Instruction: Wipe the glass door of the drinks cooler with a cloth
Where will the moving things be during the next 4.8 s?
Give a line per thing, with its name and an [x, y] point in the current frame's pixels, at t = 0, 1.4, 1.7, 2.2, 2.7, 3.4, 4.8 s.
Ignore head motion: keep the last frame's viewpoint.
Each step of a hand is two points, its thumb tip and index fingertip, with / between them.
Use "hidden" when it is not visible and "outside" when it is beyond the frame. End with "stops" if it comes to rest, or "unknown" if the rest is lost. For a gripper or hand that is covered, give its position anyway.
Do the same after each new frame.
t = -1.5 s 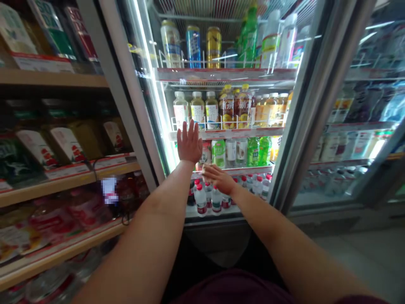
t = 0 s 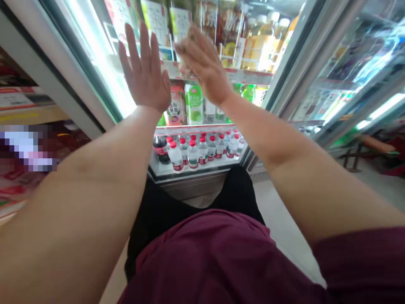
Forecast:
small crumpled beige cloth: [188, 59] [191, 46] outside [200, 1] [183, 122] [196, 93] [169, 110]
left hand: [171, 73]/[153, 34] [162, 72]/[153, 35] [161, 72]/[152, 33] [162, 72]/[152, 37] [161, 72]/[152, 38] [162, 73]/[153, 38] [150, 1]/outside
right hand: [189, 63]/[179, 47] [197, 59]/[174, 41] outside [204, 16]/outside [188, 133]/[178, 134] [200, 103]/[184, 94] [178, 119]/[164, 119]

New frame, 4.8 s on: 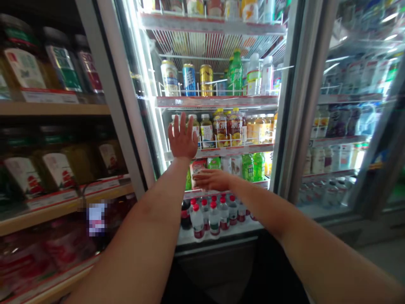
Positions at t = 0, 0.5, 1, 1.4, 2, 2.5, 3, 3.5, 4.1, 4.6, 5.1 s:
small crumpled beige cloth: [199, 180] [240, 104] [210, 177] [238, 110] [217, 177] [238, 108] [211, 142] [204, 174] [223, 119] [208, 137] [220, 162]
left hand: [195, 133]/[192, 117] [195, 133]/[192, 117] [195, 133]/[192, 116] [197, 133]/[193, 116] [198, 133]/[194, 117] [198, 133]/[194, 117] [198, 133]/[194, 116] [198, 133]/[194, 115] [197, 132]/[194, 116] [207, 146]/[207, 130] [217, 170]/[222, 160]
right hand: [205, 186]/[195, 187] [240, 111]/[232, 99] [217, 183]/[208, 185] [241, 116]/[232, 102] [222, 183]/[210, 183] [236, 113]/[230, 101] [212, 153]/[203, 139] [212, 181]/[202, 184] [225, 126]/[215, 119] [208, 145]/[197, 131] [227, 140]/[246, 109]

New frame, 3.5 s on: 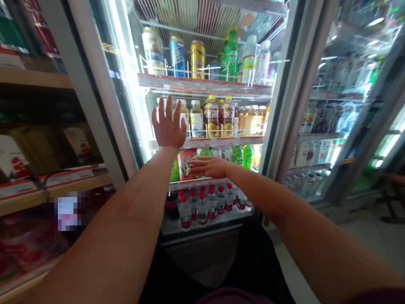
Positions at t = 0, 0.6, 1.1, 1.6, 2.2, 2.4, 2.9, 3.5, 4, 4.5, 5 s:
small crumpled beige cloth: [192, 165] [215, 107] [197, 126] [210, 154] [197, 113] [210, 137] [220, 162] [215, 162] [224, 159] [200, 114] [211, 172]
left hand: [186, 120]/[181, 100] [185, 120]/[182, 100] [196, 135]/[196, 117] [206, 162]/[212, 151] [201, 126]/[206, 114] [211, 150]/[216, 137] [214, 170]/[225, 162] [212, 173]/[220, 162] [221, 168]/[230, 156] [204, 128]/[209, 115] [209, 180]/[219, 170]
right hand: [200, 173]/[189, 176] [216, 115]/[205, 106] [197, 135]/[185, 118] [218, 130]/[239, 98] [214, 138]/[238, 104] [214, 139]/[238, 104] [212, 138]/[239, 106] [213, 137]/[239, 106] [213, 137]/[239, 106] [213, 137]/[239, 105] [217, 138]/[239, 106]

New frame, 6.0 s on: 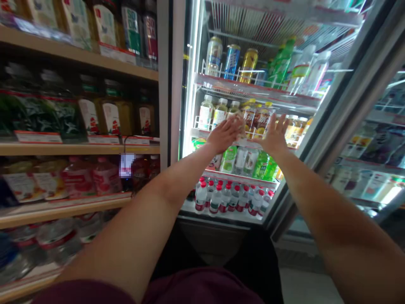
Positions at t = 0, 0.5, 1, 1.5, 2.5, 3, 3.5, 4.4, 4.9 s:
small crumpled beige cloth: [237, 127] [227, 145] [232, 132] [221, 157] [215, 169] [214, 180] [227, 158] [214, 182] [225, 141]
left hand: [237, 138]/[244, 127] [229, 158]/[236, 147] [237, 146]/[239, 131] [213, 150]/[216, 145] [206, 155]/[205, 144] stops
right hand: [249, 137]/[274, 114] [251, 142]/[271, 117] [234, 155]/[232, 137] [224, 168]/[219, 159] [221, 176]/[210, 172] [219, 186]/[209, 183] [230, 167]/[221, 160] [213, 191]/[207, 189] [226, 152]/[219, 144]

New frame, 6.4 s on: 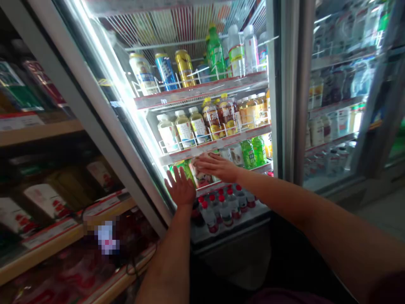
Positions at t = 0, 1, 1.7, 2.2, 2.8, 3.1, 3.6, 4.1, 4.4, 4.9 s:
small crumpled beige cloth: [200, 167] [218, 150] [240, 135] [250, 139] [242, 187] [235, 160] [229, 186] [234, 153] [213, 118] [219, 115]
left hand: [189, 178]/[181, 167] [188, 178]/[180, 166] [216, 154]/[213, 141] stops
right hand: [208, 170]/[196, 169] [224, 155]/[212, 153] [244, 142]/[234, 136] [252, 145]/[244, 137] [249, 192]/[239, 194] [241, 167]/[229, 166] [235, 192]/[226, 193] [237, 156]/[227, 151] [217, 125]/[206, 114] [221, 125]/[212, 113]

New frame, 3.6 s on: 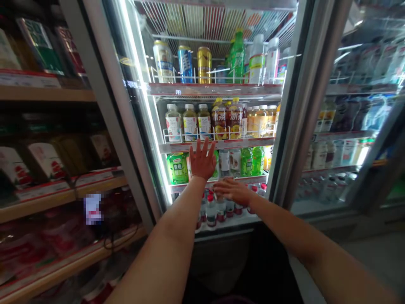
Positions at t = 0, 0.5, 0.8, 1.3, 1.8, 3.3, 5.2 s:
small crumpled beige cloth: [220, 188] [232, 157] [219, 120] [225, 118] [228, 171] [241, 127] hidden
left hand: [214, 155]/[214, 142] [214, 155]/[214, 142] [214, 155]/[214, 142] [214, 156]/[215, 142] [215, 155]/[215, 142] [214, 156]/[216, 142] [200, 168]/[202, 155]
right hand: [224, 195]/[215, 195] [234, 161]/[225, 154] [222, 126]/[213, 114] [225, 128]/[219, 114] [229, 178]/[223, 169] [238, 133]/[234, 122] unknown

